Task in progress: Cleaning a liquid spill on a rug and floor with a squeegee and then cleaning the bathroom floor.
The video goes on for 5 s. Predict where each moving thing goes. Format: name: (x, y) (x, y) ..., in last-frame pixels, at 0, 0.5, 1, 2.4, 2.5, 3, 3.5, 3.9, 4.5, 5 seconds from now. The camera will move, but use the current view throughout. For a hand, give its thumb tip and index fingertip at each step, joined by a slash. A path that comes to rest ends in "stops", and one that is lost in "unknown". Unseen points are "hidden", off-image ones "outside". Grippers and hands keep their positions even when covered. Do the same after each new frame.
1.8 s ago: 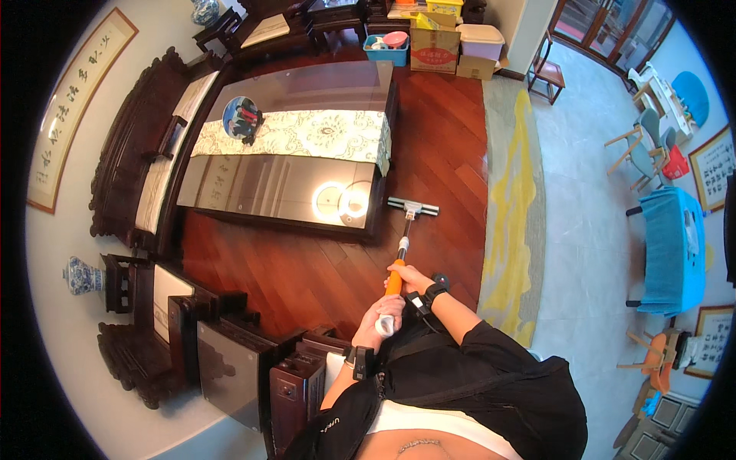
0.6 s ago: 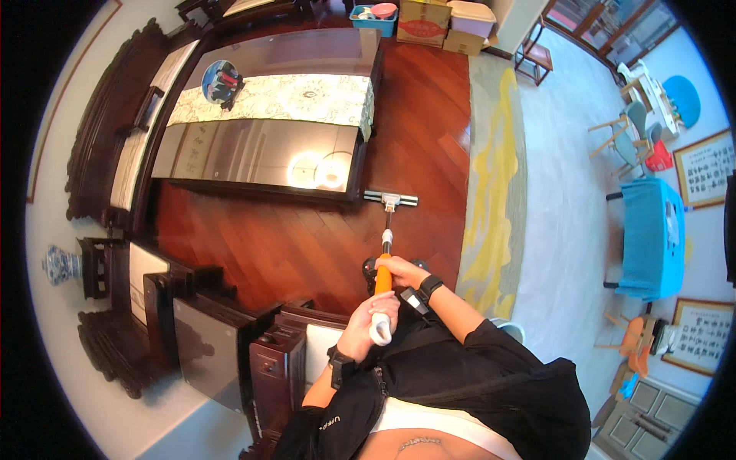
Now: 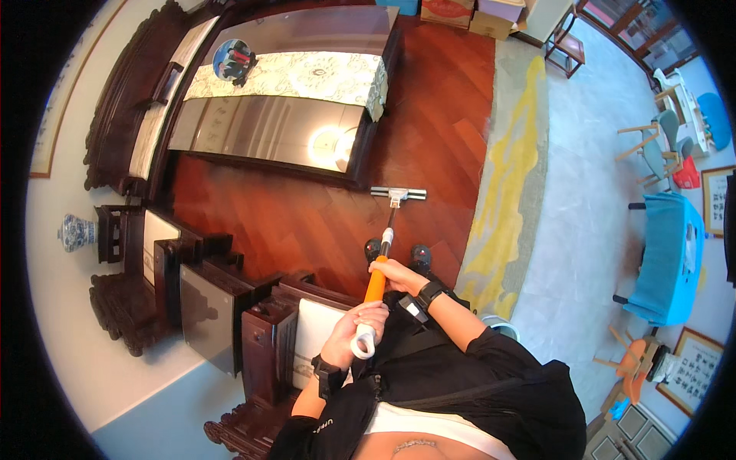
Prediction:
sponge mop with orange handle: (386, 240) (386, 233) (391, 249) (416, 164) (413, 152) (423, 104) (422, 197) (432, 257) (476, 228) (493, 245)
left hand: (376, 303)/(369, 309) (387, 271)/(388, 280) (413, 317)/(414, 328) (415, 225)/(412, 231) (416, 216)/(413, 222) (409, 145)/(407, 154) (406, 206)/(400, 214) (410, 255)/(403, 259) (435, 218)/(429, 231) (476, 243)/(472, 247)
right hand: (370, 267)/(372, 269) (399, 238)/(404, 239) (391, 347)/(416, 331) (410, 250)/(415, 246) (410, 241)/(416, 237) (415, 170)/(420, 170) (400, 291)/(406, 288) (412, 343)/(419, 340) (483, 293)/(500, 275) (536, 295)/(542, 279)

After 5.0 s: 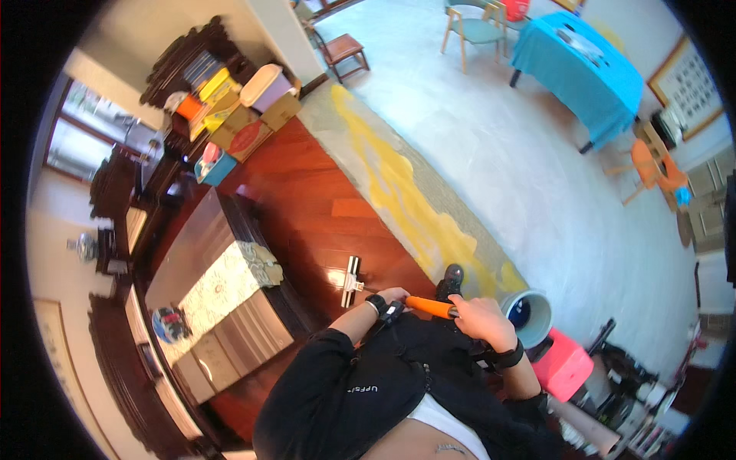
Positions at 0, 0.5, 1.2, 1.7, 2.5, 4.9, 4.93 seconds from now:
sponge mop with orange handle: (408, 301) (411, 258) (414, 194) (421, 183) (378, 219) (380, 106) (382, 99)
left hand: (411, 297)/(413, 301) (432, 263)/(436, 264) (447, 213)/(450, 218) (455, 187)/(456, 189) (401, 209)/(406, 212) (349, 85)/(359, 91) (357, 78)/(366, 85)
right hand: (459, 320)/(454, 301) (495, 263)/(487, 250) (502, 170)/(493, 163) (511, 148)/(498, 141) (434, 153)/(424, 153) (516, 284)/(517, 284) (513, 286)/(514, 286)

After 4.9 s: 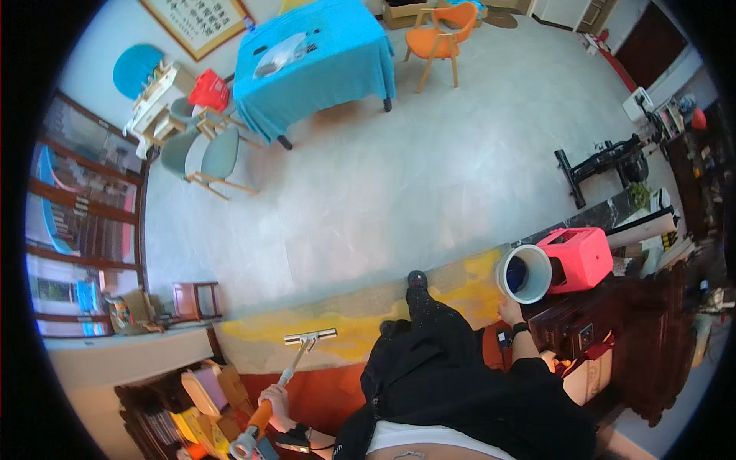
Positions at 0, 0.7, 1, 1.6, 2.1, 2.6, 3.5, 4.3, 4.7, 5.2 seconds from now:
sponge mop with orange handle: (285, 377) (311, 198) (360, 148) (433, 83) (468, 74) (488, 74) (499, 83) hidden hidden (515, 126)
left hand: (259, 395)/(267, 386) (267, 182)/(288, 188) (334, 133)/(349, 144) (417, 59)/(425, 77) (464, 50)/(466, 70) (488, 54)/(489, 68) (500, 68)/(501, 80) (543, 108)/(544, 113) (539, 115)/(540, 120) (532, 122)/(533, 128)
right hand: (501, 304)/(501, 300) (495, 311)/(494, 311) (470, 294)/(469, 295) (501, 241)/(499, 245) (493, 230)/(493, 233) (486, 200)/(484, 205) (521, 202)/(516, 204) (459, 199)/(452, 201) (407, 192)/(403, 195) (337, 204)/(335, 206)

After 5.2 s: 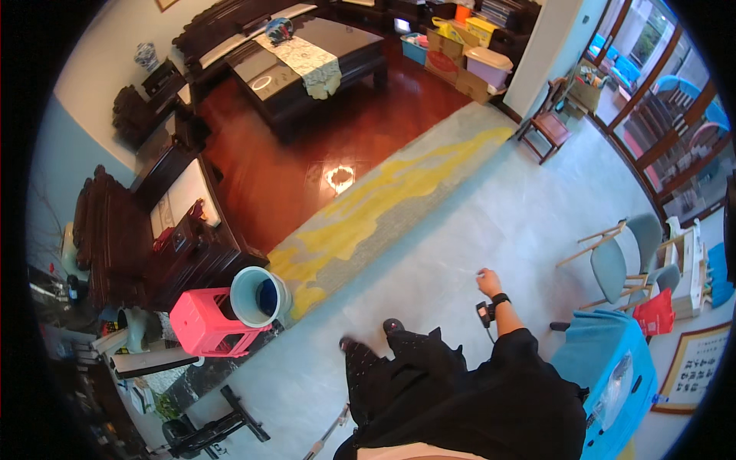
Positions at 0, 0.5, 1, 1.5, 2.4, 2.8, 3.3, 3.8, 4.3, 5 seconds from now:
sponge mop with orange handle: (320, 444) (299, 389) (344, 304) (383, 260) (452, 166) (481, 142) (498, 159) (512, 121) (499, 134) (504, 119)
left hand: (300, 453)/(297, 448) (278, 413)/(274, 406) (316, 318)/(316, 312) (357, 266)/(354, 259) (442, 155)/(444, 156) (459, 131)/(464, 131) (513, 175)/(509, 171) (536, 133)/(527, 142) (495, 140)/(501, 145) (479, 129)/(481, 135)
right hand: (477, 277)/(478, 275) (511, 234)/(509, 230) (514, 226)/(514, 225) (541, 266)/(541, 269) (544, 162)/(543, 163) (515, 138)/(516, 140) (486, 126)/(486, 127) (502, 132)/(502, 134) (505, 128)/(505, 131) (520, 97)/(507, 94)

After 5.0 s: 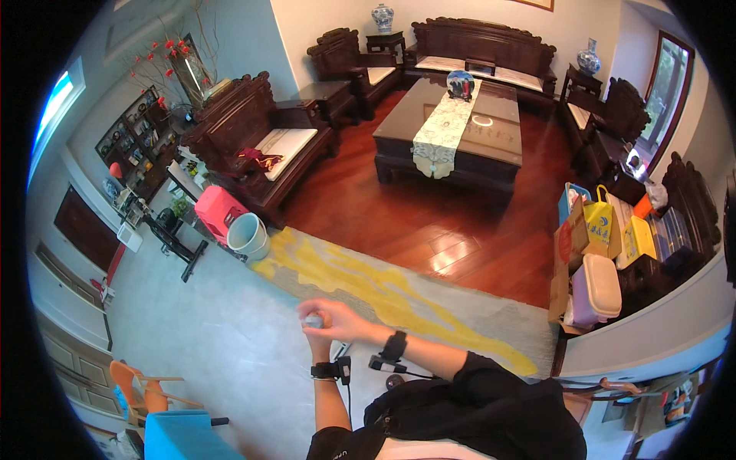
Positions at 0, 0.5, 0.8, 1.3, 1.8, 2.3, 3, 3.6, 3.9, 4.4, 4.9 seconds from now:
sponge mop with orange handle: (320, 328) (331, 334) (332, 331) (330, 337) (330, 337) (329, 336) (331, 335) hidden hidden hidden (306, 312)
right hand: (310, 327)/(306, 309) (310, 333)/(319, 336) (313, 327)/(322, 332) (309, 335)/(317, 334) (313, 336)/(317, 330) (313, 334)/(318, 330) (314, 332)/(320, 327) (313, 334)/(318, 331) (299, 342)/(301, 336) (287, 338)/(290, 332) (286, 308)/(292, 305)

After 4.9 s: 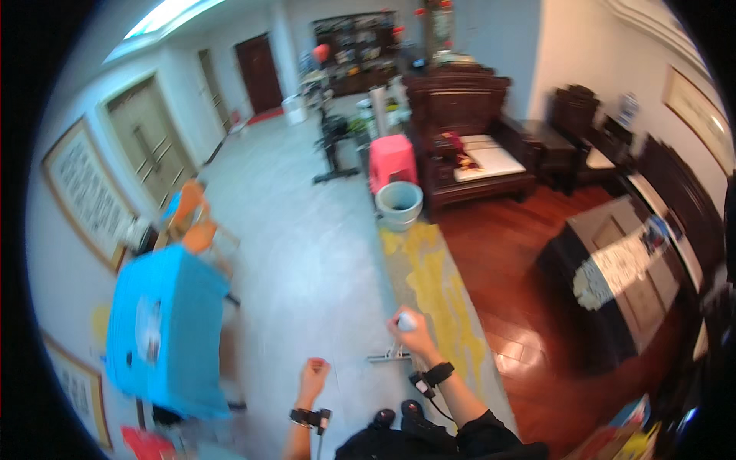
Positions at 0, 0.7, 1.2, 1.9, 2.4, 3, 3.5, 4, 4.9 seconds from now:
sponge mop with orange handle: (400, 342) (381, 328) (362, 312) (353, 286) (357, 273) (341, 256) (334, 233) (328, 225) (312, 199)
left hand: (328, 366)/(322, 363) (268, 458)/(269, 458) (239, 411)/(241, 411) (211, 340)/(213, 341) (181, 272)/(182, 274) (238, 179)/(239, 182) (237, 197)/(238, 199) (233, 195)/(234, 197) (203, 190)/(203, 192)
right hand: (387, 323)/(395, 324) (377, 267)/(384, 267) (372, 255)/(377, 259) (386, 233)/(385, 240) (391, 226)/(392, 232) (371, 241)/(366, 251) (372, 216)/(364, 224) (362, 211)/(356, 217) (341, 166)/(341, 171)

